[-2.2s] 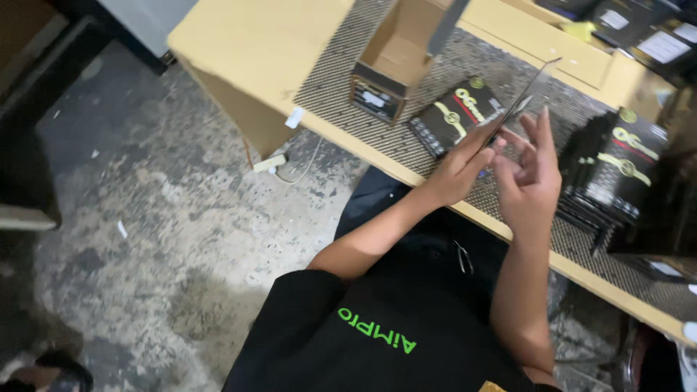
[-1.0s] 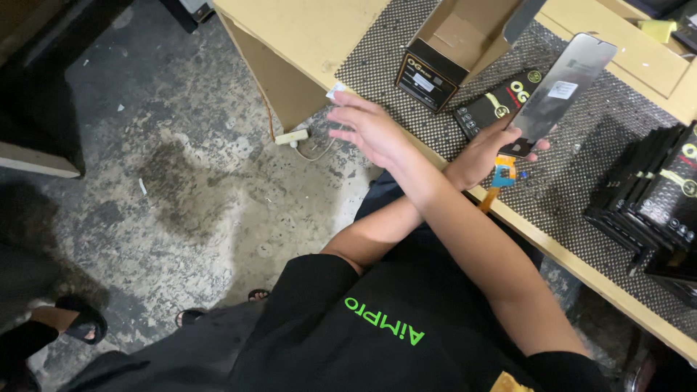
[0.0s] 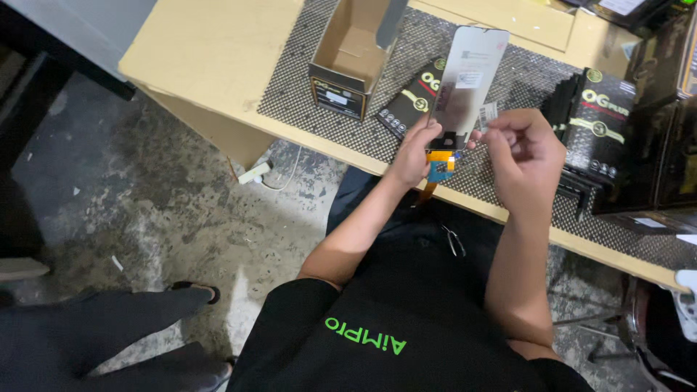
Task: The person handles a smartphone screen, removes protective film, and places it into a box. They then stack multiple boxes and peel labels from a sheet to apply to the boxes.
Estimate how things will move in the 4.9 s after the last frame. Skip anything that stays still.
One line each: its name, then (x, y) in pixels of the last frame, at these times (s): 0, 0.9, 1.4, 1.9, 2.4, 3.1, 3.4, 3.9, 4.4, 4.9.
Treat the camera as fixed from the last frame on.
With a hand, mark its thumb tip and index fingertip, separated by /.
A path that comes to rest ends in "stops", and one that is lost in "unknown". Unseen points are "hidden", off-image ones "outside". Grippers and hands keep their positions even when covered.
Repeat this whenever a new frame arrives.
smartphone screen with orange flex cable: (467, 87) (473, 94) (471, 90) (487, 108) (485, 107) (502, 117) (497, 113) (511, 113) (510, 113) (568, 98)
small white label sticker: (489, 114) (475, 111) (473, 106) (483, 115) (480, 121) (491, 129) (487, 125) (505, 121) (504, 121) (553, 112)
black OG Plus sleeve: (415, 101) (415, 101) (415, 101) (415, 101) (415, 101) (415, 101) (415, 101) (415, 101) (414, 112) (422, 115)
left hand: (439, 128)/(446, 115) (440, 135)/(455, 117) (439, 134)/(453, 115) (451, 137)/(465, 117) (451, 140)/(464, 120) (469, 149)/(487, 130) (467, 142)/(485, 123) (458, 111)/(480, 105) (458, 131)/(472, 108) (470, 143)/(470, 76)
right hand: (491, 138)/(493, 130) (465, 114)/(479, 104) (465, 110)/(502, 93) (472, 117)/(507, 98) (492, 125)/(498, 99) (496, 128)/(505, 119) (494, 128)/(500, 116) (511, 129)/(519, 110) (512, 128)/(519, 103) (561, 122)/(575, 98)

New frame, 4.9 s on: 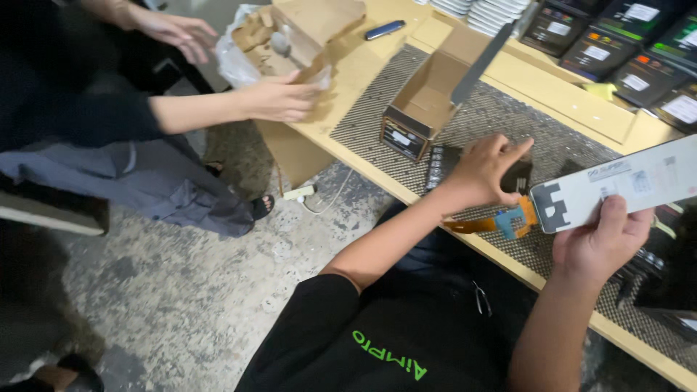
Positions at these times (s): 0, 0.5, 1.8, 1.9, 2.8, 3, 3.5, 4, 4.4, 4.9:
smartphone screen with orange flex cable: (626, 183) outside (659, 171) (640, 175) (587, 183) (584, 182) (581, 184) (585, 184) (582, 182) hidden
small white label sticker: (610, 193) outside hidden hidden hidden hidden hidden hidden hidden hidden
black OG Plus sleeve: (479, 172) (522, 157) (533, 179) (538, 176) (554, 180) (554, 179) (553, 179) (552, 179) (554, 180) (557, 173)
left hand: (521, 207)/(530, 147) (541, 206)/(572, 137) (570, 226)/(588, 149) (570, 221)/(585, 147) (572, 224)/(590, 145) (569, 222)/(588, 144) (568, 221)/(587, 145) (568, 223)/(589, 143) (570, 220)/(588, 141) (587, 194)/(551, 114)
right hand: (617, 204)/(634, 185) outside (633, 197)/(644, 185) (629, 197)/(633, 187) (596, 204)/(594, 187) (591, 207)/(590, 191) (588, 210)/(584, 196) (589, 209)/(587, 194) (593, 210)/(594, 188) (506, 226)/(522, 207)

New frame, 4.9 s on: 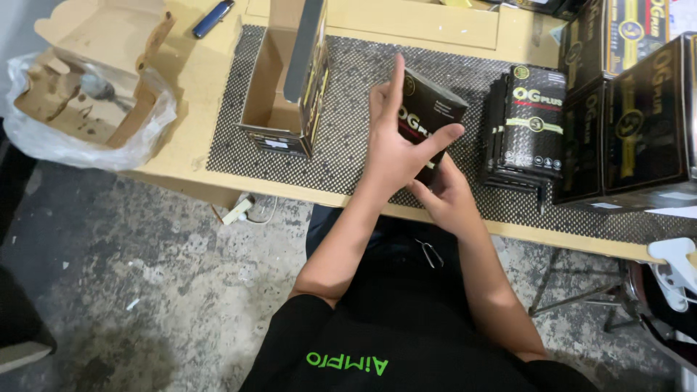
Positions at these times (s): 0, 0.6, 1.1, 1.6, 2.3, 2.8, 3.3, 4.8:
black OG Plus sleeve: (427, 122) (554, 107) (529, 115) (527, 113) (487, 104) (437, 149) (444, 154) (444, 159)
stack of black OG Plus sleeves: (525, 126) (525, 126) (525, 126) (523, 124) (479, 105) (445, 123) stops
left hand: (458, 136)/(395, 62) (513, 149)/(512, 99) (511, 141)/(487, 110) (512, 139)/(486, 124) (451, 150)/(445, 100) (416, 176)/(411, 116) (426, 174)/(407, 109) (453, 186)/(402, 108)
right hand: (410, 187)/(418, 159) (554, 153)/(584, 114) (541, 146)/(564, 119) (540, 144)/(553, 120) (473, 149)/(504, 102) (431, 173)/(491, 121) (438, 174)/(457, 133) (484, 200)/(493, 159)

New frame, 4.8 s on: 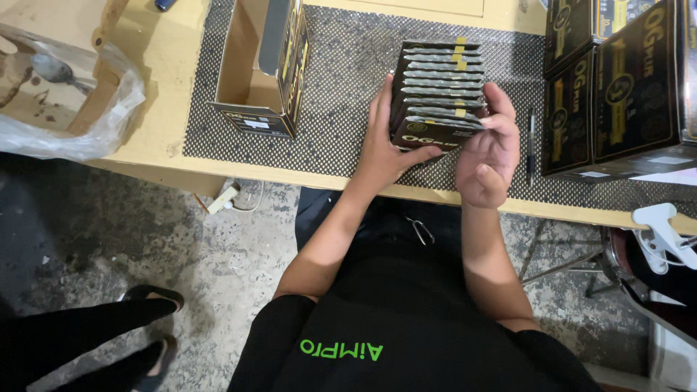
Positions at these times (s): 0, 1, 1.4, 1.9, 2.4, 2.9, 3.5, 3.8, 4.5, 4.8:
black OG Plus sleeve: (433, 135) (433, 134) (436, 133) (443, 129) (435, 128) (431, 129) (529, 118) (585, 193) (543, 94) (478, 55)
stack of black OG Plus sleeves: (438, 98) (438, 97) (440, 97) (443, 95) (441, 93) (438, 97) (525, 87) (571, 147) (530, 57) (485, 16)
black and gold OG Plus carton: (261, 71) (261, 71) (261, 71) (261, 71) (261, 71) (261, 71) (314, 76) (386, 78) (386, 91) (388, 88)
left hand: (443, 163)/(388, 82) (440, 156)/(385, 83) (440, 154)/(387, 81) (420, 139)/(393, 81) (404, 146)/(390, 94) (223, 126)/(173, 85) (347, 84)/(347, 83) (452, 107)/(455, 100) (345, 90)/(296, 55) (333, 81)/(314, 46)
right hand: (476, 175)/(484, 132) (519, 123)/(514, 91) (516, 113)/(504, 90) (424, 149)/(433, 102) (422, 159)/(423, 109) (417, 154)/(428, 112) (494, 144)/(519, 103) (577, 199)/(569, 141) (511, 115)/(556, 56) (452, 89)/(487, 28)

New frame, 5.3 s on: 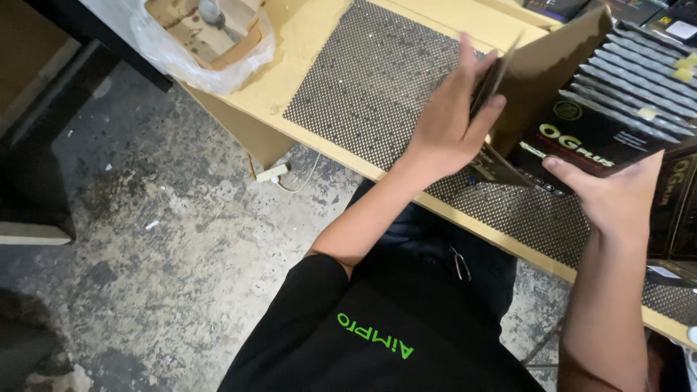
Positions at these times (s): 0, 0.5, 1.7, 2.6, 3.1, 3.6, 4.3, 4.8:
black OG Plus sleeve: (583, 144) (551, 151) hidden hidden hidden hidden hidden hidden
stack of black OG Plus sleeves: (604, 114) (577, 124) (522, 138) (519, 142) (519, 142) (519, 142) (519, 142) hidden
black and gold OG Plus carton: (528, 125) (555, 134) (537, 131) (505, 144) (511, 146) (511, 151) (505, 147) (508, 146)
left hand: (502, 101)/(466, 38) (497, 121)/(500, 85) (528, 130)/(516, 81) (446, 106)/(466, 108) (455, 119)/(476, 91) (461, 122)/(480, 112) (464, 133)/(469, 86) (469, 145)/(478, 118)
right hand: (549, 159)/(635, 116) (549, 177)/(609, 125) (482, 182)/(552, 117) (475, 179)/(509, 122) (468, 174)/(494, 124) (627, 214)/(679, 203) (548, 158)/(580, 135) (550, 183)/(562, 155)

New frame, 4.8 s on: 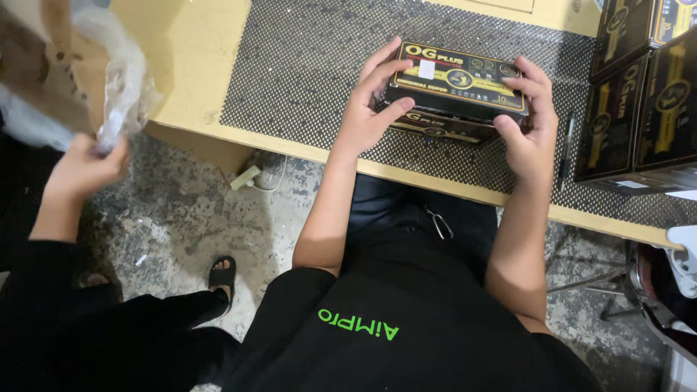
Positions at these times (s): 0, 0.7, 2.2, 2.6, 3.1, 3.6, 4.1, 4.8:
black and gold OG Plus carton: (454, 93) (450, 92) (454, 90) (529, 63) outside outside outside outside
left hand: (412, 104)/(413, 72) (406, 97)/(410, 76) (402, 97)/(392, 65) (477, 108)/(424, 57) outside outside outside outside
right hand: (501, 122)/(508, 89) (499, 119)/(498, 101) (454, 135)/(531, 71) (494, 120)/(641, 90) (554, 110)/(649, 83) (548, 136)/(578, 104) (537, 138)/(544, 118) (530, 137)/(532, 122)

